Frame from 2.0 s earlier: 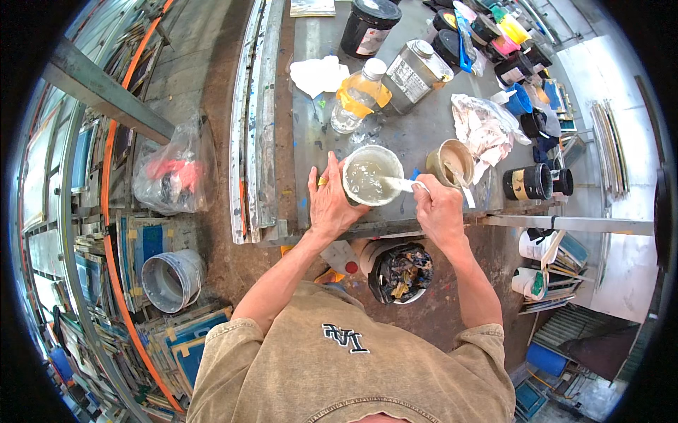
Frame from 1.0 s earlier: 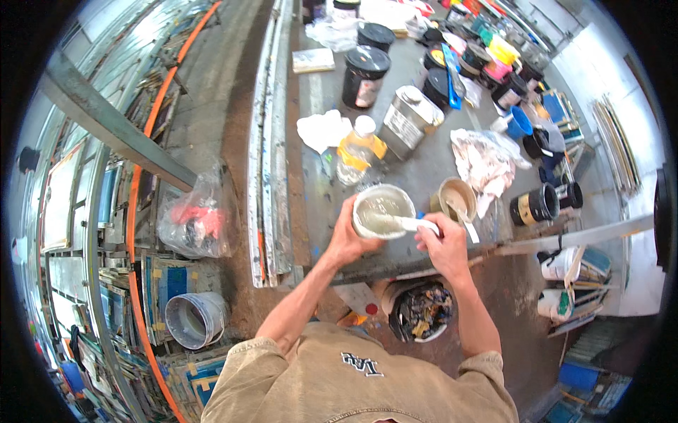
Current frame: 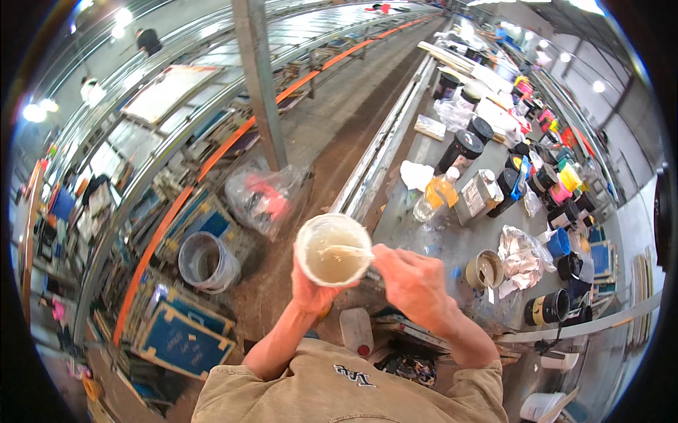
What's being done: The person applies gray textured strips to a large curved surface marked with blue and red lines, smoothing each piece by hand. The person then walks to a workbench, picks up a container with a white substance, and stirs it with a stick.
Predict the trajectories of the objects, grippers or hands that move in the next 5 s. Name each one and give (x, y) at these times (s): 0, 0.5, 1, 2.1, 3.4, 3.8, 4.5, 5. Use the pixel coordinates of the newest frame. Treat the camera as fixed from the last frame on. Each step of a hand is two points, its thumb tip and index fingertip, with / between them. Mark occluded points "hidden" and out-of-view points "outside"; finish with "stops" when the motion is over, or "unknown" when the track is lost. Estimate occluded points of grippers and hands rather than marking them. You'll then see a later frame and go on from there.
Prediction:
white plastic cup of paste: (334, 251) (284, 328) (231, 405) outside (228, 386) (250, 351) (277, 297) (275, 248)
white stirring stick: (355, 253) (295, 334) (223, 422) outside (218, 391) (238, 352) (290, 301) (300, 247)
left hand: (291, 244)/(335, 232) (255, 329)/(281, 313) (202, 401)/(216, 389) outside (203, 379)/(219, 369) (224, 336)/(247, 331) (253, 277)/(282, 275) (253, 235)/(286, 232)
right hand: (385, 268)/(378, 252) (321, 336)/(313, 328) outside/(233, 422) outside (230, 394)/(232, 392) (250, 354)/(250, 349) (304, 309)/(321, 291) (415, 207)/(452, 209)

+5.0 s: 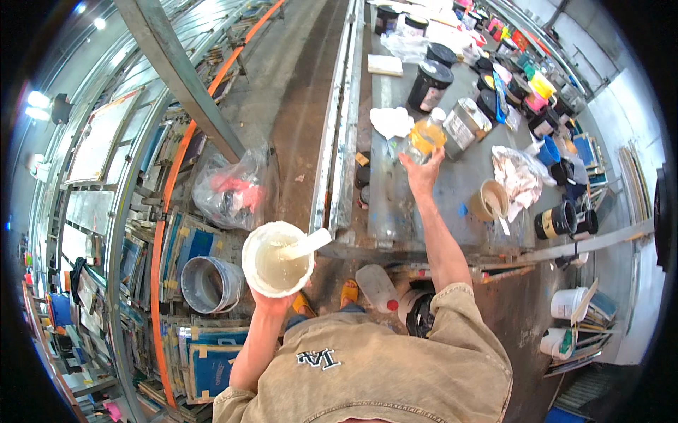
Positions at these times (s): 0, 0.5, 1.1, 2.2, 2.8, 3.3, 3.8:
white plastic cup of paste: (278, 259) (287, 226) (318, 220) (321, 225) (324, 224) (325, 223) (297, 222)
white stirring stick: (303, 246) (314, 217) (352, 212) (354, 216) (358, 215) (360, 214) (325, 210)
clear plastic bottle with yellow tape: (425, 137) (404, 130) (348, 172) (323, 174) (331, 171) (352, 175) (430, 155)
left hand: (250, 255)/(281, 237) (255, 220)/(280, 205) (285, 209)/(317, 197) (286, 215)/(319, 203) (289, 215)/(322, 202) (291, 212)/(325, 198) (269, 220)/(299, 203)
right hand: (401, 154)/(439, 145) (403, 154)/(419, 127) (394, 150)/(365, 137) (359, 144)/(340, 140) (364, 140)/(347, 137) (398, 163)/(371, 139) (414, 172)/(438, 149)

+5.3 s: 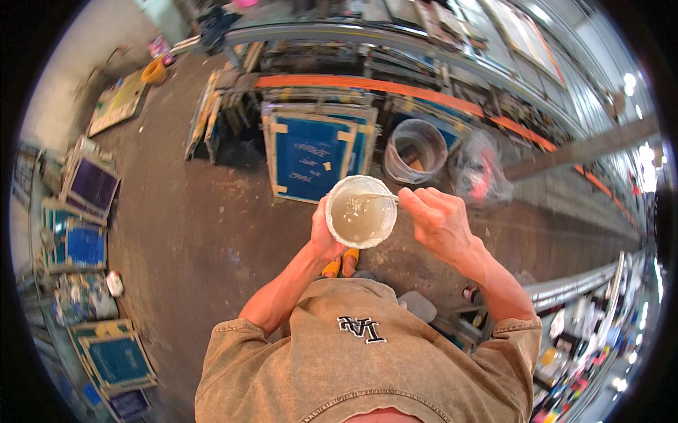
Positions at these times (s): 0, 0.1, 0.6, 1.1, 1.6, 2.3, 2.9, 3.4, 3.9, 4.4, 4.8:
white plastic cup of paste: (361, 211) (343, 203) (260, 199) (177, 206) (134, 184) (112, 165) (90, 146) (92, 108) (107, 79) (119, 57) (136, 34)
white stirring stick: (383, 196) (366, 194) (243, 175) (168, 193) (124, 165) (99, 145) (77, 132) (85, 97) (101, 71) (112, 46) (134, 23)
left hand: (328, 190)/(362, 184) (310, 189)/(342, 178) (229, 202)/(249, 176) (158, 212)/(168, 191) (122, 197)/(127, 178) (103, 178)/(108, 160) (83, 155)/(89, 141) (86, 114)/(92, 104) (102, 81)/(110, 73) (116, 57)/(122, 52) (132, 34)/(140, 29)
right hand: (415, 211)/(404, 194) (397, 197)/(390, 188) (270, 172)/(253, 169) (168, 179)/(170, 183) (127, 153)/(126, 153) (103, 137)/(100, 138) (81, 122)/(77, 124) (88, 89)/(88, 90) (103, 65)/(104, 67) (114, 42)/(114, 42) (137, 18)/(137, 20)

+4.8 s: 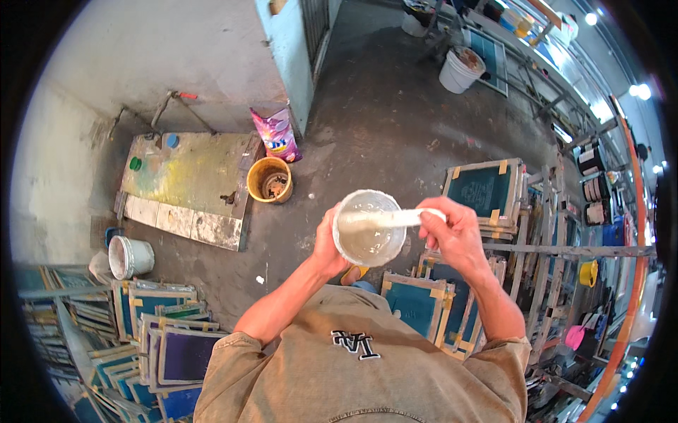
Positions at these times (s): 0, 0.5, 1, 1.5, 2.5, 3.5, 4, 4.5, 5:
white plastic cup of paste: (369, 227) (414, 148) (435, 88) (459, 73) (495, 57) (508, 71) (509, 70) (503, 63) (503, 63)
white stirring stick: (396, 218) (440, 148) (458, 76) (486, 59) (510, 51) (520, 70) (523, 66) (518, 58) (520, 55)
left hand: (337, 206)/(371, 203) (392, 124)/(418, 132) (421, 69)/(443, 79) (449, 58)/(468, 68) (491, 47)/(504, 57) (503, 60)/(514, 71) (505, 59)/(517, 71) (498, 52)/(510, 63) (498, 52)/(510, 63)
right hand: (422, 216)/(415, 214) (455, 146)/(449, 146) (473, 81)/(472, 77) (498, 71)/(496, 63) (519, 55)/(518, 55) (527, 74)/(525, 74) (531, 70)/(530, 70) (527, 63)/(526, 63) (530, 62)/(529, 58)

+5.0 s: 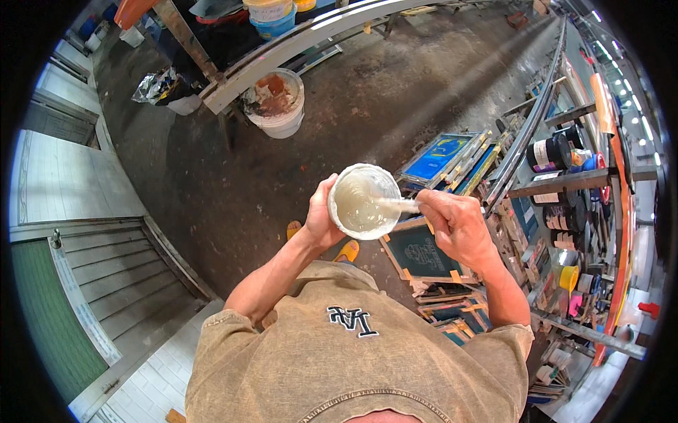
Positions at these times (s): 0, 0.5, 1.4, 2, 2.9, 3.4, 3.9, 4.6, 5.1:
white stirring stick: (398, 204) (395, 197) (391, 195) (395, 187) (383, 201) (379, 205) (391, 187) (397, 212) (397, 216)
right hand: (430, 208)/(421, 198) (429, 211)/(420, 198) (418, 195)/(414, 190) (419, 197)/(417, 188) (406, 204)/(403, 198) (405, 205)/(403, 207) (416, 190)/(416, 183) (427, 213)/(417, 204) (425, 217)/(417, 208)

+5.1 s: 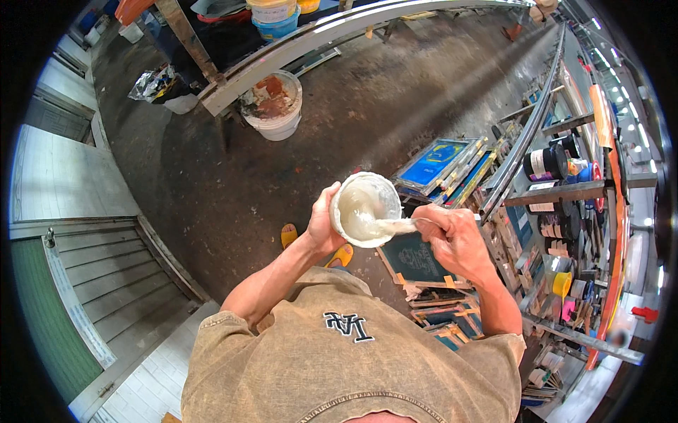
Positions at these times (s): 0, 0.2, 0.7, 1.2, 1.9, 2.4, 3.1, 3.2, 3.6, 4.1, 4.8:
white plastic cup of paste: (366, 209) (370, 211) (368, 211) (367, 211) (369, 210) (374, 207) (362, 202) (372, 205) (374, 207) (375, 211) (370, 242)
white stirring stick: (397, 225) (395, 197) (395, 193) (392, 197) (384, 217) (391, 198) (391, 220) (389, 214) (387, 221) (391, 199) (401, 262)
left hand: (338, 183)/(372, 179) (342, 184)/(376, 180) (342, 185)/(376, 182) (340, 185)/(374, 181) (343, 184)/(377, 181) (348, 181)/(381, 178) (332, 179)/(365, 176) (343, 180)/(376, 177) (347, 182)/(380, 178) (350, 186)/(383, 183) (340, 221)/(373, 217)
right hand: (425, 227)/(418, 218) (422, 200)/(420, 192) (425, 205)/(417, 191) (422, 209)/(415, 200) (415, 224)/(409, 213) (419, 212)/(416, 195) (424, 233)/(416, 221) (419, 219)/(411, 205) (415, 229)/(409, 215) (418, 205)/(413, 193) (432, 268)/(430, 269)

